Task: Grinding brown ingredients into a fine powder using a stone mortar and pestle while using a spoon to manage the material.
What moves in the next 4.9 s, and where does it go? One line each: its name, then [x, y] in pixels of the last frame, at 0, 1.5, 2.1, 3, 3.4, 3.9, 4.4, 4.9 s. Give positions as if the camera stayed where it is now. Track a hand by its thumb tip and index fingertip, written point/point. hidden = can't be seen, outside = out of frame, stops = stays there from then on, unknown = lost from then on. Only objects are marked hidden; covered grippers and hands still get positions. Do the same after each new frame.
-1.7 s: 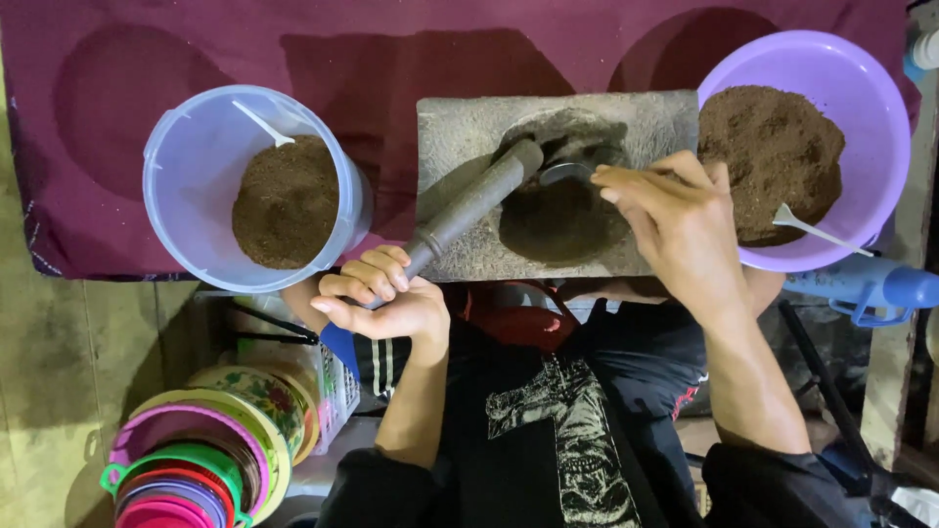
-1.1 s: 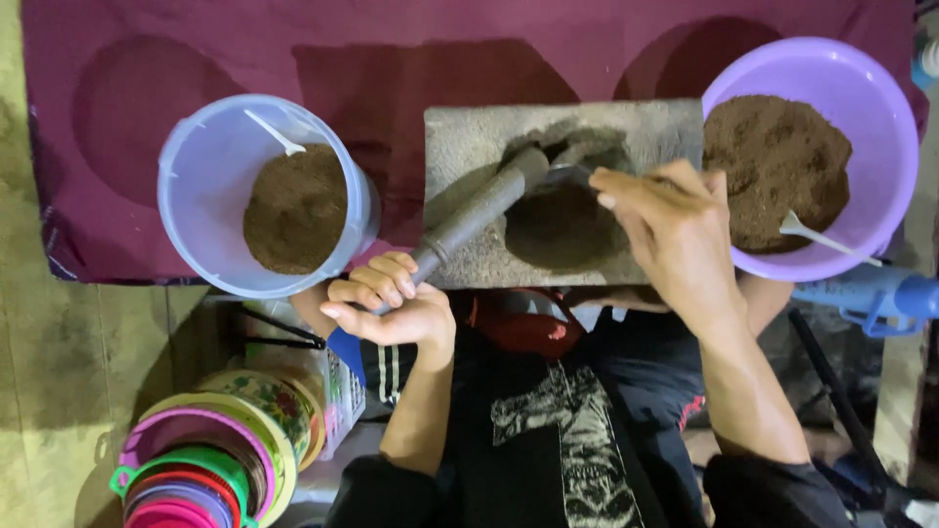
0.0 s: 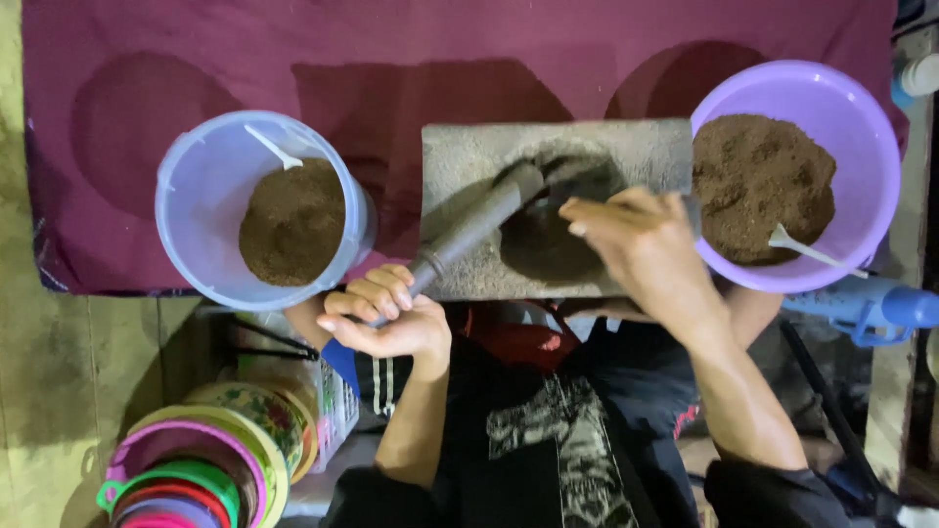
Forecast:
metal spoon: [563, 210] [562, 215] [561, 242] [578, 192] [582, 196] [568, 212] [578, 203] [575, 197]
left hand: [322, 328]/[373, 327] [318, 346]/[373, 323] [321, 346]/[373, 325] [335, 359]/[385, 325] stops
right hand: [588, 225]/[571, 229] [579, 221]/[575, 227] [592, 246]/[584, 248] [596, 207]/[583, 199] [598, 213]/[592, 205] [593, 227]/[584, 221] [605, 232]/[589, 206] [602, 221]/[586, 216]

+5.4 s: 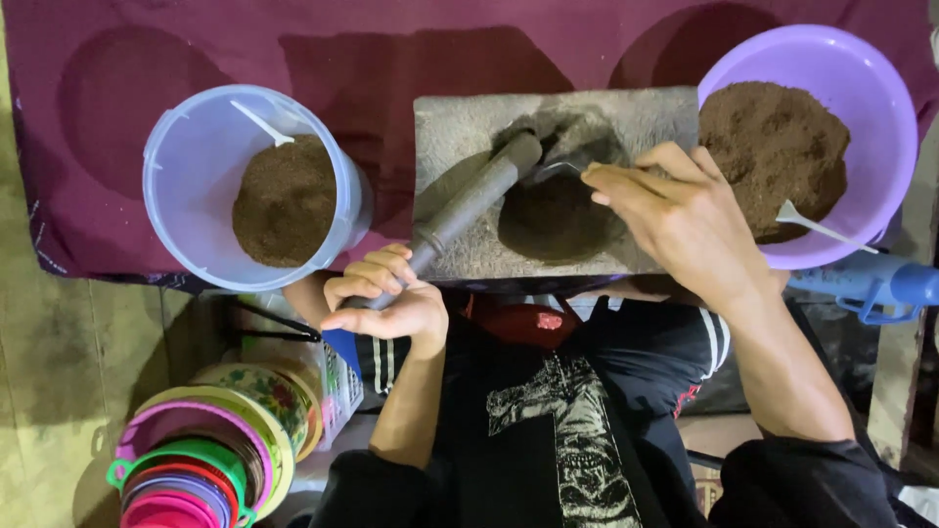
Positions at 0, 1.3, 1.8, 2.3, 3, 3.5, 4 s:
metal spoon: [575, 169] [576, 168] [571, 176] [560, 181] [583, 192] [588, 212] [577, 188]
right hand: [604, 199]/[589, 195] [605, 191]/[584, 190] [597, 193]/[582, 190] [584, 206]/[569, 197] [602, 204]/[596, 206] [609, 225]/[604, 209] [596, 203]/[590, 186]

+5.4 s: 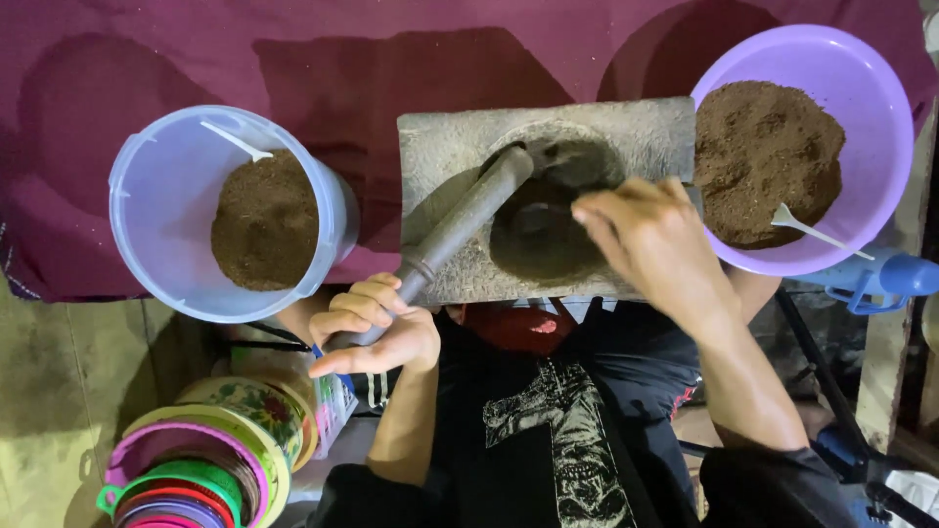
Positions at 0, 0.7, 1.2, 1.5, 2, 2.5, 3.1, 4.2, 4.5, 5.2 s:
metal spoon: [565, 211] [570, 213] [574, 209] [567, 201] [554, 210] [566, 202] [554, 216] [544, 214] [567, 189] [554, 195]
right hand: [582, 223]/[581, 220] [607, 225]/[587, 228] [603, 218]/[594, 221] [596, 214]/[589, 213] [586, 224]/[574, 218] [590, 233]/[577, 225] [579, 235]/[558, 231] [572, 224]/[564, 232] [597, 222]/[575, 204] [589, 215]/[565, 210]

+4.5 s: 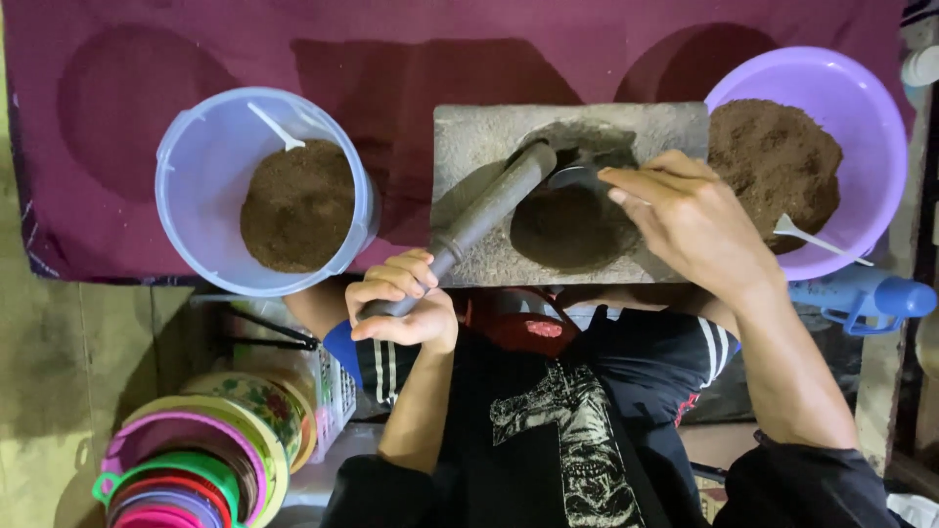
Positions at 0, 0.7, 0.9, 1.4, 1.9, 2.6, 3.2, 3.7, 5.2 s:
metal spoon: [591, 172] [580, 176] [575, 177] [575, 180] [571, 204] [572, 185] [587, 185] [601, 164] [558, 211]
left hand: [349, 338]/[398, 300] [347, 341]/[397, 304] [346, 339]/[396, 303] [347, 341]/[396, 303] [350, 340]/[399, 304] [353, 330]/[395, 304] [356, 332]/[394, 299] [358, 333]/[397, 302] [368, 326]/[395, 294]
right hand: [619, 203]/[598, 186] [613, 194]/[590, 190] [610, 206]/[587, 201] [610, 193]/[586, 192] [604, 224]/[590, 228] [603, 204]/[583, 204] [620, 201]/[596, 196] [628, 181]/[608, 172] [603, 241]/[565, 242]

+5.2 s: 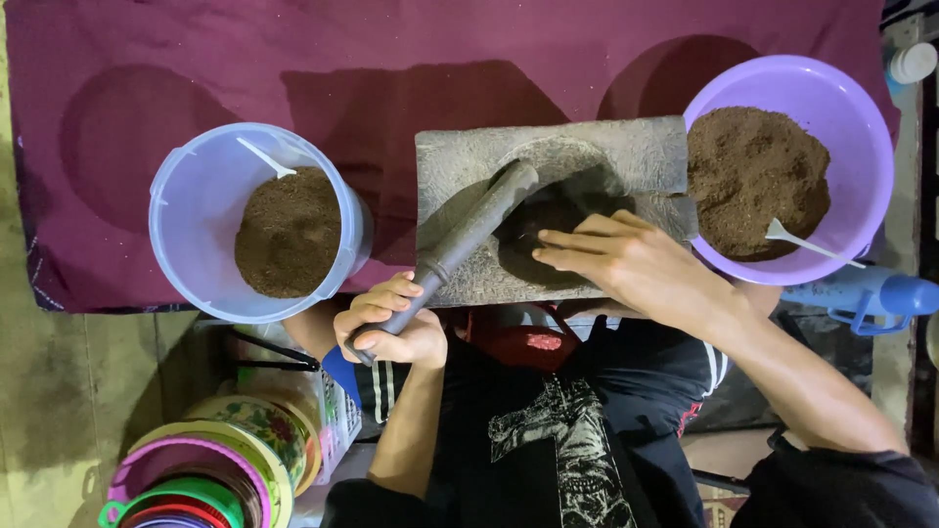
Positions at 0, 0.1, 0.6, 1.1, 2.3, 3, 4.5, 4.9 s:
metal spoon: [536, 232] [542, 229] [527, 241] [574, 214] [574, 253] [581, 240] [547, 225] [566, 243]
left hand: [353, 350]/[382, 318] [355, 352]/[383, 319] [354, 348]/[372, 313] [356, 338]/[374, 312] [368, 325]/[382, 310] [350, 343]/[380, 325] [363, 333]/[383, 319] [364, 333]/[384, 321]
right hand: [580, 260]/[543, 262] [589, 257]/[549, 255] [586, 280]/[539, 263] [614, 247]/[591, 227] [600, 267]/[586, 254] [587, 226]/[575, 226] [554, 209]/[550, 205] [568, 228]/[575, 225]

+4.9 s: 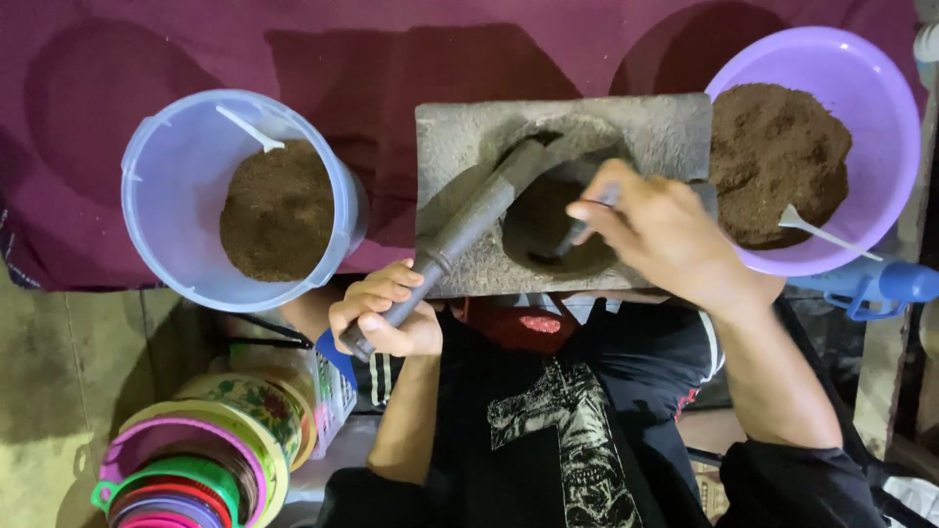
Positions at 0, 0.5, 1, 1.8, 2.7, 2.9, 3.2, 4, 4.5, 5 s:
metal spoon: [578, 230] [570, 166] [607, 198] [586, 196] [593, 170] [569, 198] [578, 183] [586, 183] [589, 174] [574, 198]
left hand: [358, 325]/[381, 310] [366, 312]/[378, 299] [364, 311]/[380, 300] [370, 306]/[356, 302] [367, 305]/[360, 299] [364, 308]/[369, 299] [364, 308]/[371, 298] [364, 306]/[374, 300] [366, 306]/[365, 299] [368, 307]/[360, 304]
right hand: [582, 214]/[589, 211] [578, 191]/[593, 191] [609, 176]/[620, 188] [621, 209]/[594, 210] [623, 195]/[599, 184] [603, 218]/[583, 212] [613, 202]/[597, 196] [622, 213]/[602, 212] [620, 200]/[599, 193] [613, 218]/[581, 212]

